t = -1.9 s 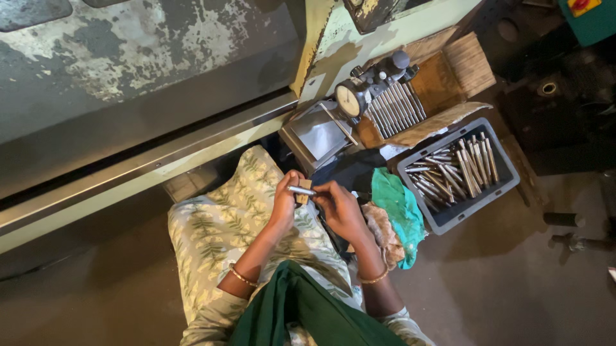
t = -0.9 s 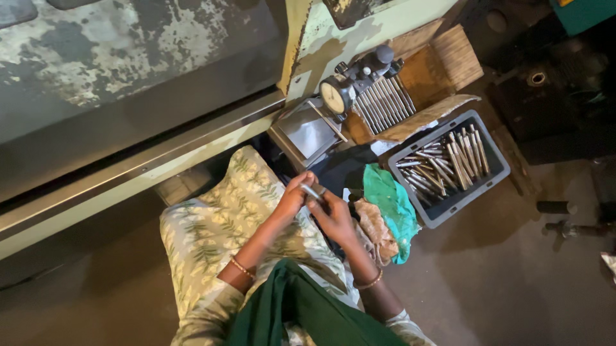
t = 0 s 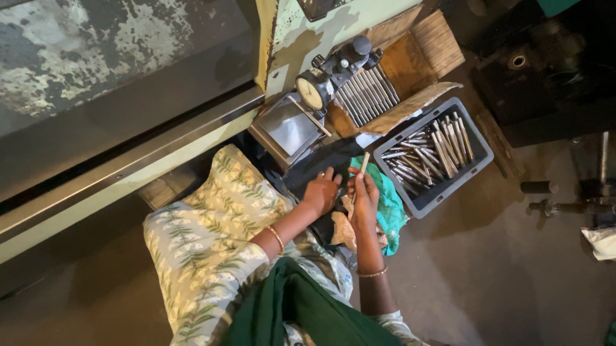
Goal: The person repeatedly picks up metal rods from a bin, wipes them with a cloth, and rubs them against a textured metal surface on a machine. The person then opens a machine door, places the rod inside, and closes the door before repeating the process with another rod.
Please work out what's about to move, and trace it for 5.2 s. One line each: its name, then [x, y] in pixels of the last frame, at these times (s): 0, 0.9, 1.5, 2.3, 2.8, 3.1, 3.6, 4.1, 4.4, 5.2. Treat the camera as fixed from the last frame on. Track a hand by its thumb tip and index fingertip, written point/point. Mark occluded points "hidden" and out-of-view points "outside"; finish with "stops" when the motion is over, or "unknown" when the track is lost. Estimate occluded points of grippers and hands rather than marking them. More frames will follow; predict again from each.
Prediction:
shiny steel rod: [361, 173] [362, 171] [334, 174] [285, 192] [292, 199] [292, 197] [297, 202] [277, 193] [276, 193] [281, 193]
flat notched metal gauge: hidden hidden [315, 186] [282, 187] [286, 193] [287, 193] [288, 192] [274, 188] [273, 188] [278, 189]
left hand: [334, 191]/[340, 175] [332, 198]/[338, 179] [307, 178]/[307, 180] [275, 169]/[284, 181] [282, 176]/[289, 188] [282, 174]/[291, 187] [285, 176]/[291, 190] [268, 169]/[277, 184] [268, 169]/[277, 182] [271, 170]/[284, 184]
right hand: [360, 174]/[350, 170] [360, 173]/[352, 168] [331, 179]/[332, 173] [292, 193]/[290, 191] [298, 199]/[296, 206] [297, 195]/[298, 207] [287, 207]/[295, 213] [282, 199]/[282, 192] [285, 196]/[284, 193] [290, 195]/[288, 196]

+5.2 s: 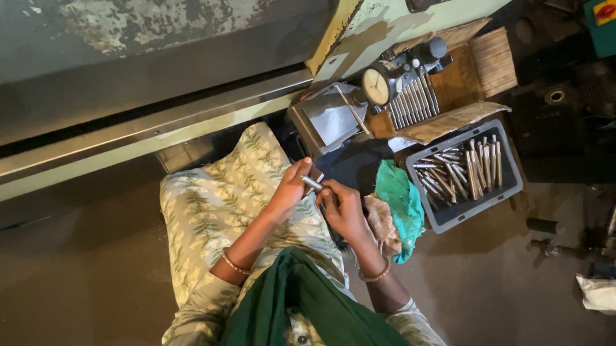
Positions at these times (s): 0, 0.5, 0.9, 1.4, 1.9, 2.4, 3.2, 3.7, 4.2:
shiny steel rod: [315, 185] [316, 186] [325, 190] [360, 202] [360, 197] [354, 195] [484, 64] [437, 81] [432, 100]
flat notched metal gauge: [313, 180] [317, 182] [327, 183] [337, 182] [346, 160] [355, 156] stops
left hand: [307, 159]/[316, 176] [309, 163]/[318, 177] [320, 168]/[323, 185] [329, 168]/[337, 182] [334, 174]/[332, 152] [330, 180]/[335, 166] [335, 184]/[337, 170] [330, 188]/[336, 172] [331, 187]/[337, 173]
right hand: [323, 188]/[320, 189] [324, 187]/[322, 198] [315, 196]/[317, 192] [350, 190]/[353, 204] [353, 210]/[364, 194] [351, 218]/[362, 196] [471, 79]/[474, 73] [436, 68]/[445, 78] [439, 91]/[440, 91]

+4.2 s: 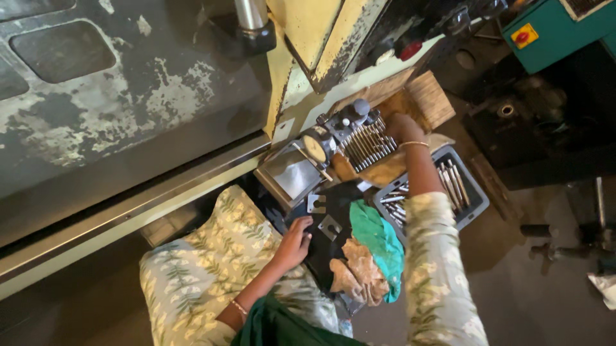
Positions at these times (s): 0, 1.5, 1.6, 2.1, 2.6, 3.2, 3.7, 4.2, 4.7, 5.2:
shiny steel rod: hidden hidden [443, 176] [456, 193] [345, 218] [268, 223] [206, 86] [212, 152] outside outside
left hand: [309, 235]/[311, 219] [285, 228]/[287, 217] [264, 224]/[261, 207] [212, 220]/[212, 196] [244, 248]/[263, 213] [198, 249]/[224, 192] [121, 94]/[77, 37] outside outside outside
right hand: [390, 123]/[392, 122] [433, 188]/[451, 190] [433, 191]/[450, 194] [464, 187]/[468, 188] [330, 225]/[327, 214] [239, 229]/[232, 217] [238, 0]/[186, 32] [203, 88]/[195, 150] outside outside

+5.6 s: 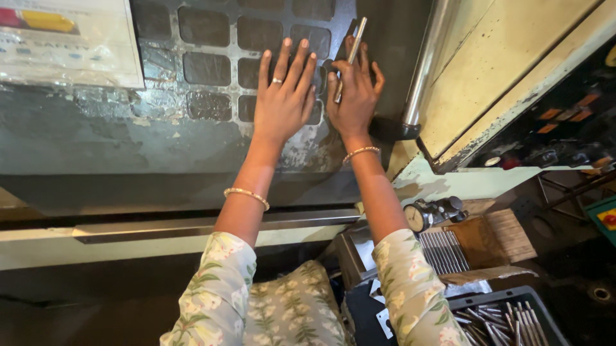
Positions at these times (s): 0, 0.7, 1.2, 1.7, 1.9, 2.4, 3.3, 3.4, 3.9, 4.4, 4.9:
shiny steel rod: [350, 60] [348, 63] [348, 69] [347, 71] [346, 74] stops
left hand: [311, 87]/[311, 54] [304, 90]/[305, 57] [305, 92]/[305, 59] [306, 93]/[306, 60] [304, 91]/[306, 58] [304, 91]/[305, 59] [307, 94]/[307, 67] [306, 92]/[307, 68] [302, 93]/[305, 70] [302, 94]/[304, 73] [303, 93]/[303, 75]

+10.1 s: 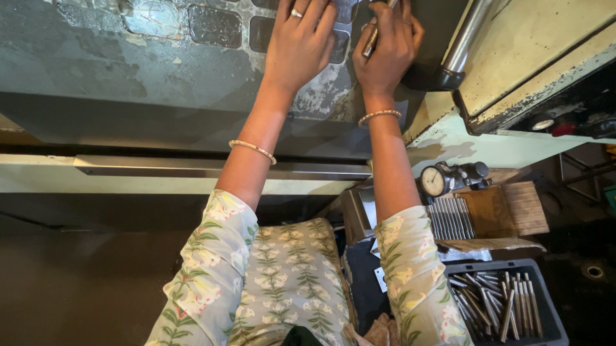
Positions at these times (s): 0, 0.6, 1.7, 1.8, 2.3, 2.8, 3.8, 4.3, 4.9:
left hand: [326, 31]/[331, 5] [327, 34]/[332, 3] [326, 32]/[332, 0] [326, 32]/[332, 2] [325, 31]/[331, 1] [325, 33]/[331, 5] [321, 41]/[325, 15] stops

